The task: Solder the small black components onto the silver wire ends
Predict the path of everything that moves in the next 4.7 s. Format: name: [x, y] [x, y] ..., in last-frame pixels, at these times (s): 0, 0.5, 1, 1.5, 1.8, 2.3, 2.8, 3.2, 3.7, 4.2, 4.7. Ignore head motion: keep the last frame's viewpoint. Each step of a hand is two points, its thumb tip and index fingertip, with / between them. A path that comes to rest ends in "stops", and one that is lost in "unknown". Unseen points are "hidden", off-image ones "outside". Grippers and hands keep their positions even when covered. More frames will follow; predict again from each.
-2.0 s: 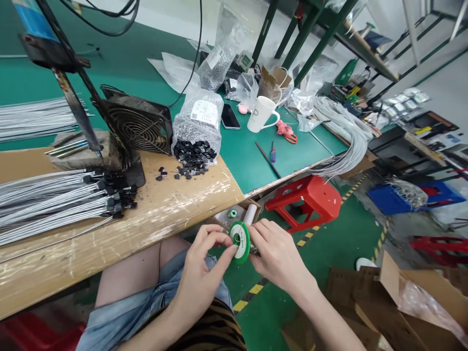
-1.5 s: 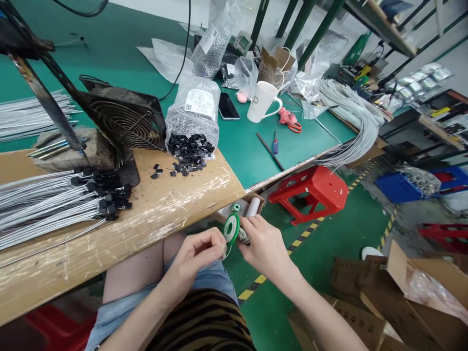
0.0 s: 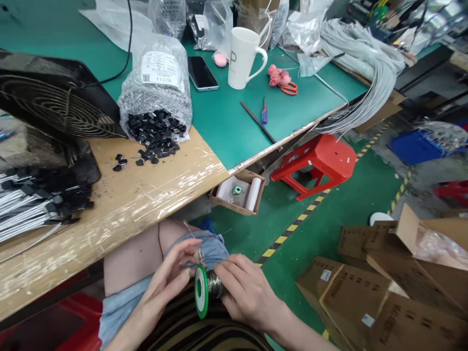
green spool of solder wire: [213, 287] [174, 283] [153, 256] [154, 257] [174, 262] [201, 231] [211, 262] [236, 237] [237, 225] [260, 250] [266, 222]
left hand: [184, 265]/[197, 243] [177, 294]/[172, 259] [140, 252]/[163, 248] [139, 255]/[163, 253] [165, 257]/[170, 250] [180, 259]/[183, 270] [178, 232]/[181, 235] [201, 241]/[203, 243] [162, 250]/[165, 259] [164, 229]/[168, 230] [155, 238]/[161, 238]
right hand: [226, 282]/[210, 271] [190, 283]/[171, 268] [182, 271]/[184, 280] [181, 276]/[180, 277] [178, 253]/[178, 236] [206, 236]/[205, 222] [223, 254]/[217, 253] [244, 219]/[232, 227] [241, 225]/[243, 219] [268, 225]/[260, 233] [269, 221]/[273, 219]

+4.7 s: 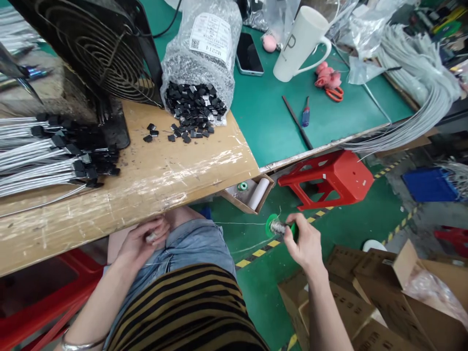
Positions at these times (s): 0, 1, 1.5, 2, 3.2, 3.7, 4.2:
green spool of solder wire: [281, 228] [356, 241] [318, 257] [295, 269] outside outside [450, 306]
right hand: [286, 227]/[289, 226] [363, 246]/[370, 243] [334, 246]/[323, 246] [306, 273]/[308, 264] outside outside/[457, 302] outside/[466, 300]

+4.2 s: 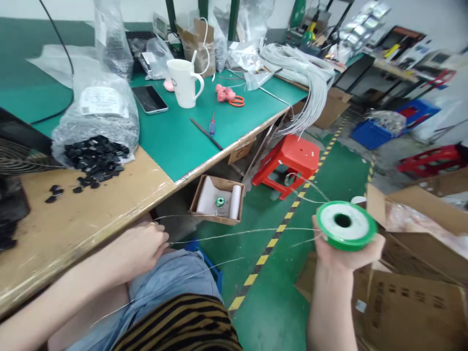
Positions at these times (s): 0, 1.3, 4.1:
green spool of solder wire: [345, 230] [231, 209] [251, 221]
left hand: [175, 238]/[158, 245] [208, 257]/[210, 225] [175, 270]/[176, 245]
right hand: [373, 227]/[352, 219] [245, 206]/[242, 204] [260, 221]/[264, 218]

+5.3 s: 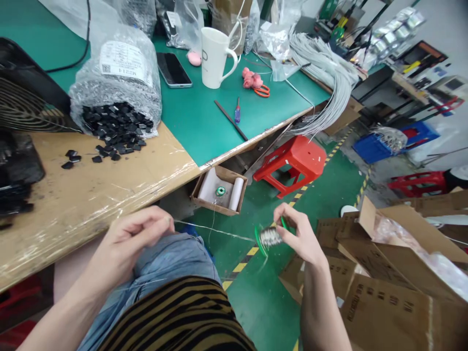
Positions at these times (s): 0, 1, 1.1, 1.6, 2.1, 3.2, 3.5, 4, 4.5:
green spool of solder wire: [271, 236] [247, 224] [235, 232] [223, 245] [222, 246] [217, 223] [210, 229] [196, 238] [170, 246]
left hand: [170, 219]/[172, 233] [199, 235]/[203, 211] [212, 238]/[222, 210] [200, 238]/[213, 223] [177, 230]/[206, 218] [190, 237]/[190, 254] [190, 238]/[198, 236] [178, 246]/[189, 221] [170, 240]/[183, 228]
right hand: [282, 227]/[285, 224] [256, 209]/[255, 211] [244, 215]/[243, 218] [231, 246]/[235, 234] [226, 263]/[235, 244] [228, 209]/[216, 229] [226, 212]/[208, 229] [214, 226]/[204, 228] [189, 255]/[181, 238]

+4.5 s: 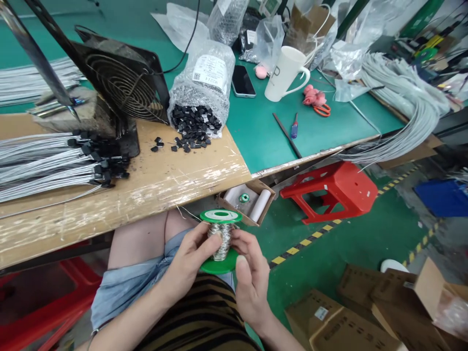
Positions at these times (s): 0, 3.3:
green spool of solder wire: [219, 241] [159, 258]
left hand: [222, 235]/[230, 227] [178, 234]/[184, 253]
right hand: [236, 256]/[230, 236] [207, 246]/[197, 241]

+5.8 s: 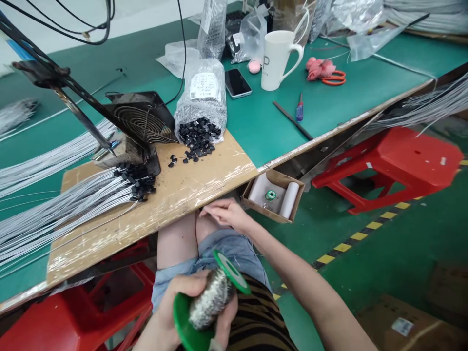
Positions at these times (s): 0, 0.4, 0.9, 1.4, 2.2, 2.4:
green spool of solder wire: hidden [224, 278] [169, 254] [202, 279] [221, 250] [198, 258]
right hand: [203, 209]/[203, 219] [245, 208]/[238, 214] [265, 255]/[265, 270] [204, 245]/[201, 247] [295, 247]/[295, 259] [298, 240]/[300, 255]

